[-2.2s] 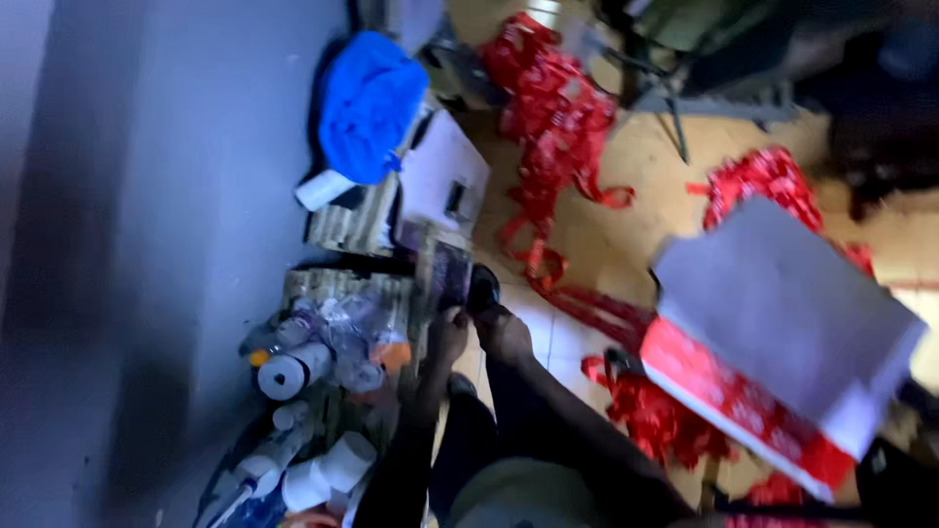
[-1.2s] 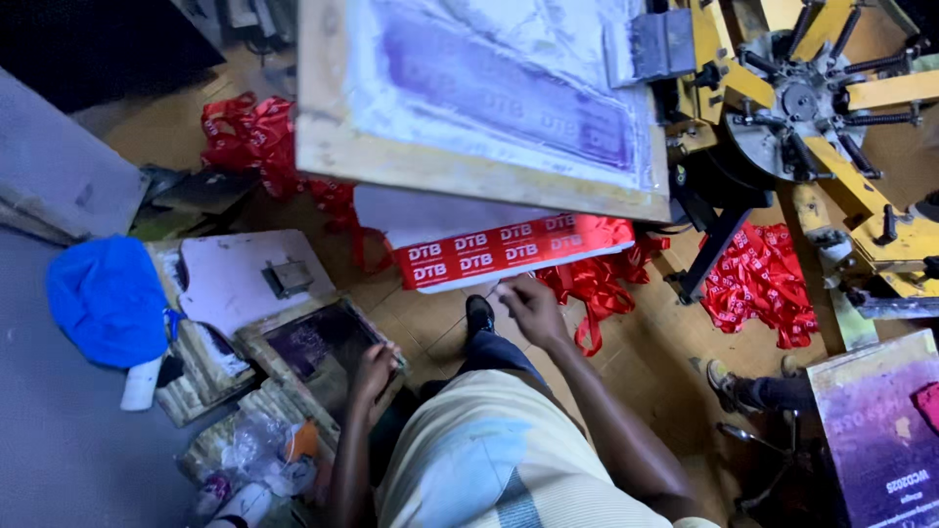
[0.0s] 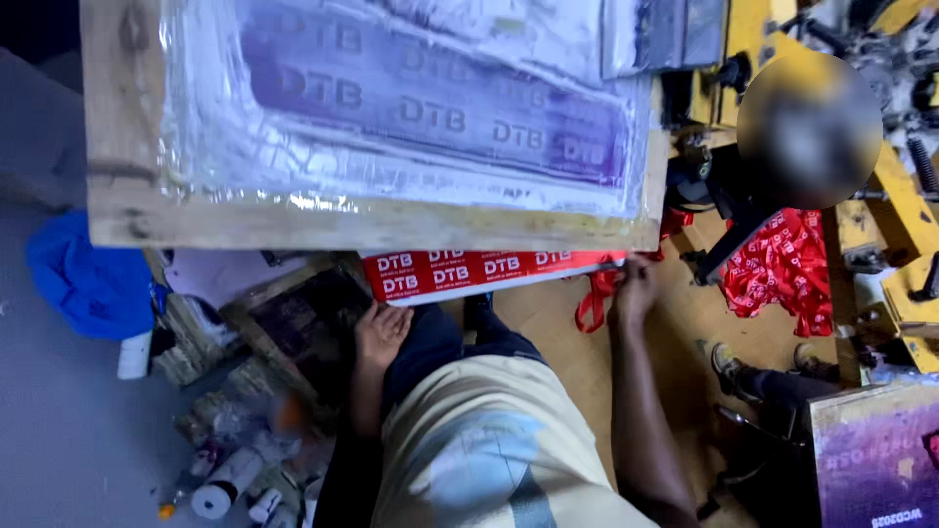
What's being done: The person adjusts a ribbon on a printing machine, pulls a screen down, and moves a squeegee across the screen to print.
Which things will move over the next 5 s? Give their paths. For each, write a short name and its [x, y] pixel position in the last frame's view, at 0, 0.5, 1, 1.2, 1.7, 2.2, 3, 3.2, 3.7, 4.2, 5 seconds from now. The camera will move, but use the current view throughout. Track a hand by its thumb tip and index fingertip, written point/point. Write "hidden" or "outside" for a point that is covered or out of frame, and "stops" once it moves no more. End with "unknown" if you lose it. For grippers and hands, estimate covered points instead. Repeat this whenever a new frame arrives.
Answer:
red satin ribbon with DTB logos: [491, 270] [504, 277] [498, 279] [497, 292] [444, 300] [405, 303] [403, 299] [405, 299] [407, 297] [406, 296] [482, 292]
left hand: [376, 299]/[395, 304] [384, 305]/[381, 304] [389, 305]/[389, 296] [389, 297]/[392, 289] [277, 323]/[272, 321] [206, 344]/[211, 326] [205, 330]/[208, 322] [214, 334]/[211, 327] [224, 327]/[219, 320] [214, 334]/[220, 321] [331, 300]/[323, 295]
right hand: [628, 258]/[627, 263] [641, 249]/[643, 255] [657, 258]/[662, 275] [679, 286]/[683, 303] [683, 261]/[685, 274] [628, 241]/[637, 246] [627, 241]/[640, 251] [627, 239]/[641, 248] [632, 240]/[644, 249] [631, 237]/[645, 247] [575, 263]/[579, 262]

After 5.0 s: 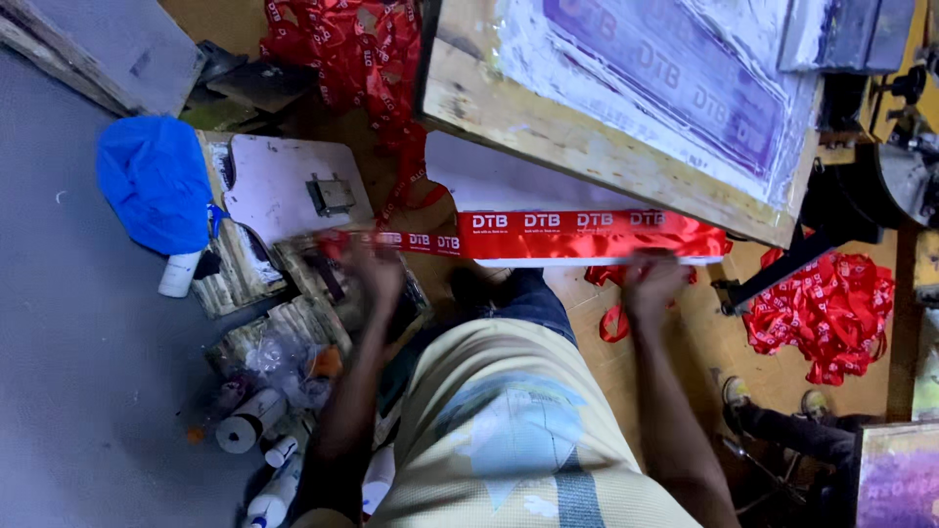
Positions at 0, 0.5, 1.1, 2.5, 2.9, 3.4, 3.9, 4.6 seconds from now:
red satin ribbon with DTB logos: [580, 221] [580, 221] [580, 221] [596, 237] [635, 270] [516, 244] [497, 236] [493, 237]
left hand: [388, 247]/[381, 241] [463, 264]/[461, 241] [430, 217]/[446, 230] [451, 248]/[451, 247] [409, 246]/[400, 249] [290, 253]/[294, 251] [278, 256]/[276, 257] [274, 260]/[277, 254]
right hand: [649, 252]/[654, 252] [656, 256]/[667, 248] [685, 242]/[668, 234] [733, 244]/[741, 243] [869, 320]/[871, 302] [737, 241]/[746, 241] [719, 230]/[730, 243] [717, 230]/[727, 247]

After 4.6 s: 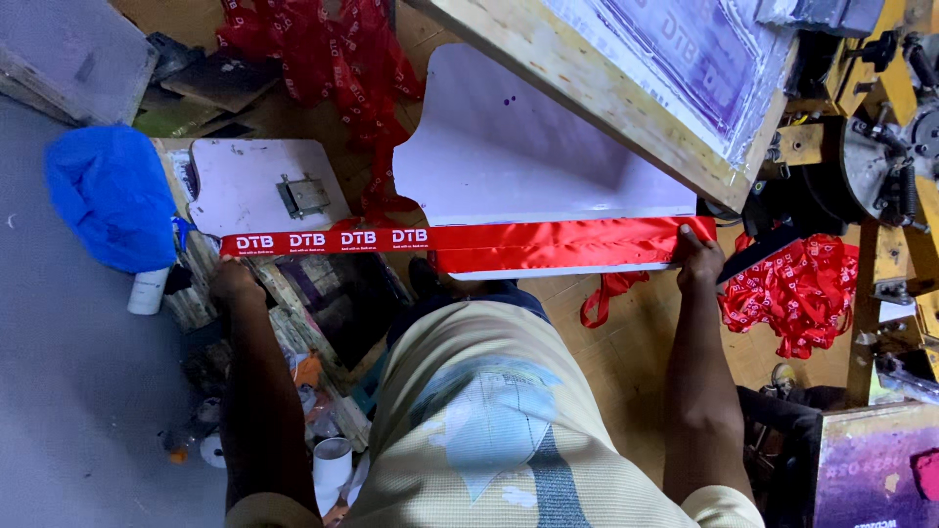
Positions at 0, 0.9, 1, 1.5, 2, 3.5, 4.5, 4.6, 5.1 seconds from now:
red satin ribbon with DTB logos: [462, 236] [469, 235] [481, 232] [564, 223] [564, 223] hidden hidden hidden hidden
wooden-framed printing screen: [653, 56] [653, 56] [653, 56] [653, 56] [653, 56] [543, 138] [534, 146] [537, 151] [520, 148]
small grey squeegee: [822, 16] [822, 16] [822, 16] [822, 16] [822, 16] [690, 106] [519, 179] [475, 179] [445, 207]
left hand: [240, 266]/[244, 259] [256, 257]/[254, 263] [277, 255]/[275, 256] [470, 263]/[474, 238] [416, 251]/[426, 253] [364, 251]/[367, 275] [388, 234]/[398, 247] [391, 236]/[396, 250] [388, 236]/[399, 258]
right hand: [685, 222]/[695, 239] [685, 221]/[701, 238] [691, 221]/[714, 240] [507, 257]/[513, 239] [606, 222]/[624, 214] [678, 119]/[695, 107] [531, 196]/[534, 184] [497, 194]/[498, 182] [488, 205]/[487, 199]

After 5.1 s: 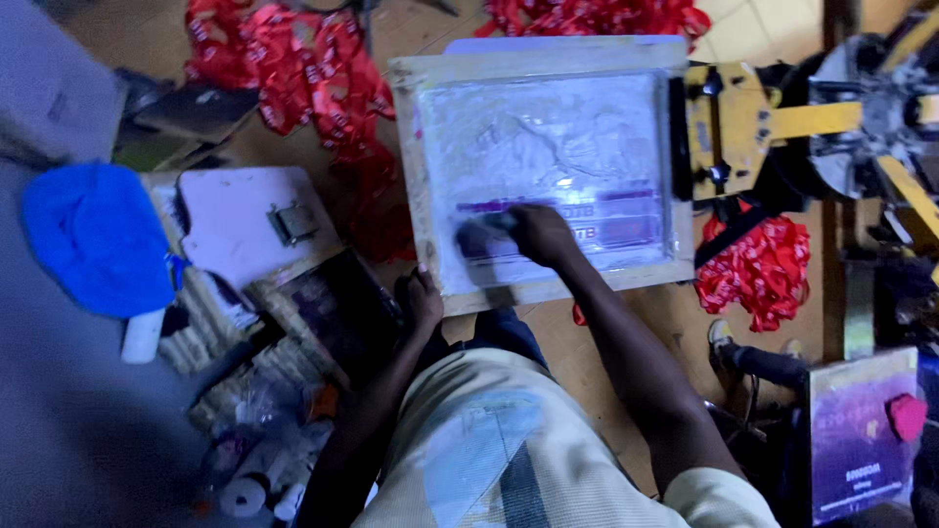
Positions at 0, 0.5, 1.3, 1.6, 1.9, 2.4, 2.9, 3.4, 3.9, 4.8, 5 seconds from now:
wooden-framed printing screen: [543, 173] [545, 179] [546, 182] [547, 181] [544, 184] [541, 184] [542, 180] [539, 185] [550, 185] [675, 179] [682, 161]
small grey squeegee: [487, 232] [626, 225] [567, 245] [456, 255] [594, 233] [620, 228] [462, 245] [579, 217] [663, 161] [889, 120] [889, 120]
left hand: [423, 262]/[430, 282] [427, 268]/[426, 280] [432, 279]/[424, 275] [438, 288]/[427, 275] [433, 285]/[423, 286] [430, 293]/[424, 288] [434, 289]/[432, 294] [436, 282]/[435, 289] [433, 277]/[430, 290] [509, 251]/[487, 305] [491, 239]/[488, 281]
right hand: [519, 227]/[516, 221] [634, 231]/[641, 224] [568, 255]/[586, 248] [464, 272]/[473, 250] [602, 241]/[607, 248] [630, 234]/[644, 235] [472, 274]/[484, 253] [577, 235]/[589, 228] [659, 162]/[676, 152] [633, 314]/[640, 309] [673, 284]/[668, 281]

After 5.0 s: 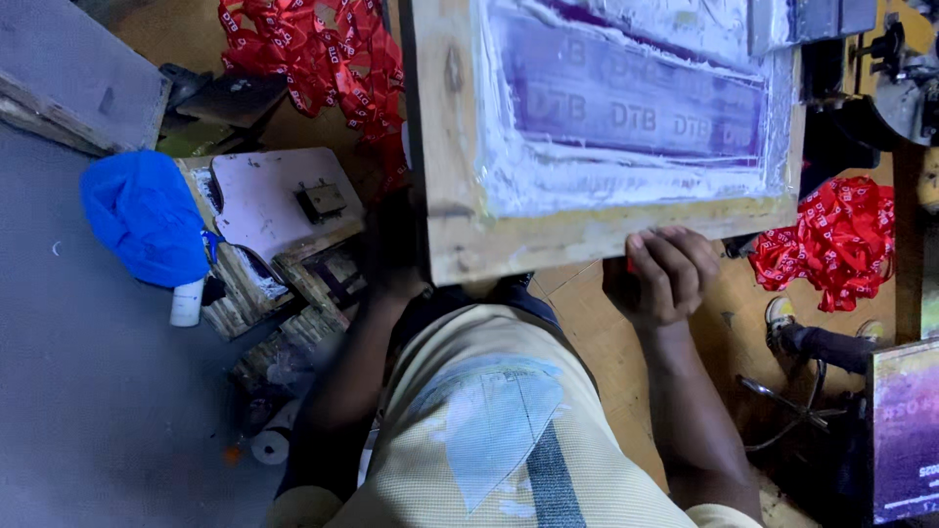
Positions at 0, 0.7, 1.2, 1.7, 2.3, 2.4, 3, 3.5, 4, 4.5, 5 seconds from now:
red satin ribbon with DTB logos: hidden [581, 222] [581, 222] [599, 215] [655, 209] [613, 218] [499, 228] stops
wooden-framed printing screen: [609, 95] [693, 30] stops
left hand: [419, 200]/[427, 246] [457, 251]/[471, 255] [465, 249]/[468, 251] [468, 247]/[466, 248] [422, 233]/[417, 230] [376, 239]/[372, 234] [280, 260]/[286, 256] [272, 275]/[273, 268] [280, 269]/[279, 263] [285, 267]/[280, 262] [289, 254]/[281, 262]
right hand: [628, 240]/[623, 237] [717, 207]/[719, 220] [728, 203]/[718, 213] [741, 189]/[742, 196] [907, 217]/[904, 194] [879, 206]/[874, 194] [724, 194]/[731, 199] [717, 194]/[727, 205] stops

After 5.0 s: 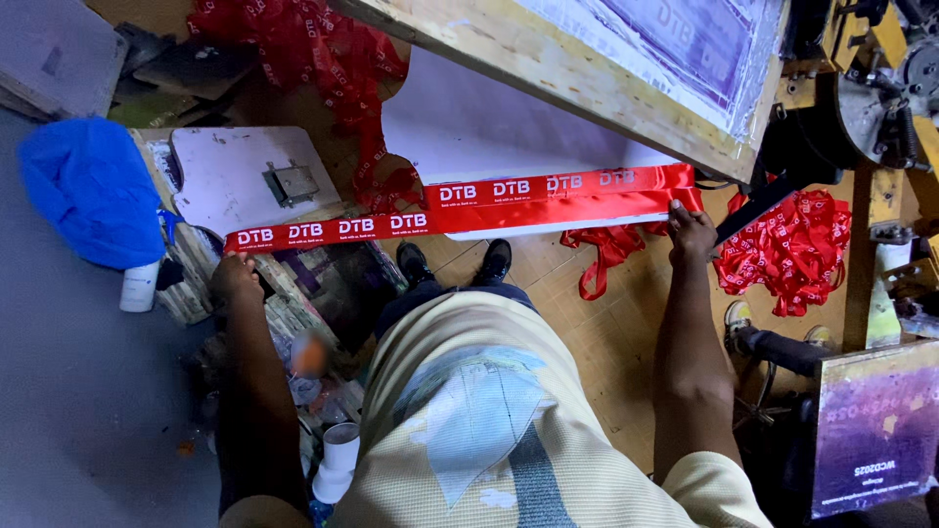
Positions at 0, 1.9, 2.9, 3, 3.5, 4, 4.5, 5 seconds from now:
red satin ribbon with DTB logos: [462, 219] [554, 216] stops
red satin ribbon with DTB logos: [555, 185] [555, 185] [556, 195] [561, 194] [537, 216] [465, 201] stops
left hand: [237, 241]/[228, 248] [400, 205]/[405, 206] [420, 211]/[416, 210] [422, 208]/[421, 204] [314, 229]/[309, 228] [215, 229]/[221, 216] [222, 228]/[222, 227] [223, 228]/[228, 225]
right hand: [677, 199]/[687, 212] [634, 184]/[652, 157] [693, 178]/[694, 190] [707, 175]/[709, 182] [754, 196]/[752, 211] [689, 183]/[694, 192] stops

